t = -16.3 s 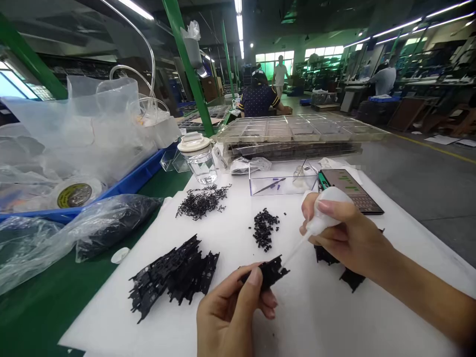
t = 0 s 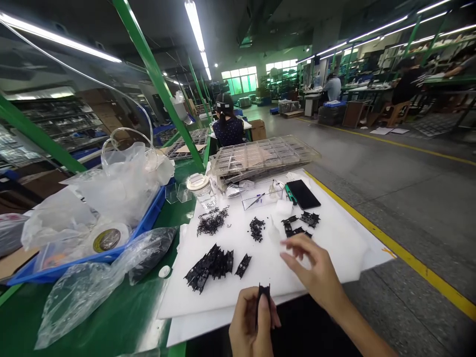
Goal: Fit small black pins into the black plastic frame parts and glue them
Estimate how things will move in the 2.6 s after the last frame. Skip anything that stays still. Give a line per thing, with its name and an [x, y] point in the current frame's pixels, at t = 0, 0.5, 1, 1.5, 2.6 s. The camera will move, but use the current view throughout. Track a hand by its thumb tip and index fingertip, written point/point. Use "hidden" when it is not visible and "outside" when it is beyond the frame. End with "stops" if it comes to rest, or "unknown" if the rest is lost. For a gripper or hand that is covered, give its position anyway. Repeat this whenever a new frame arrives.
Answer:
white plastic glue bottle with thin nozzle: [275, 235] [280, 221] [308, 238] [305, 244] [304, 244]
black plastic frame part: [254, 263] [260, 262] [273, 263] [270, 268] [272, 264]
right hand: [280, 256]/[279, 249] [275, 220]/[270, 209] [297, 224]/[293, 229] [289, 230]/[285, 243] [289, 230]/[286, 243]

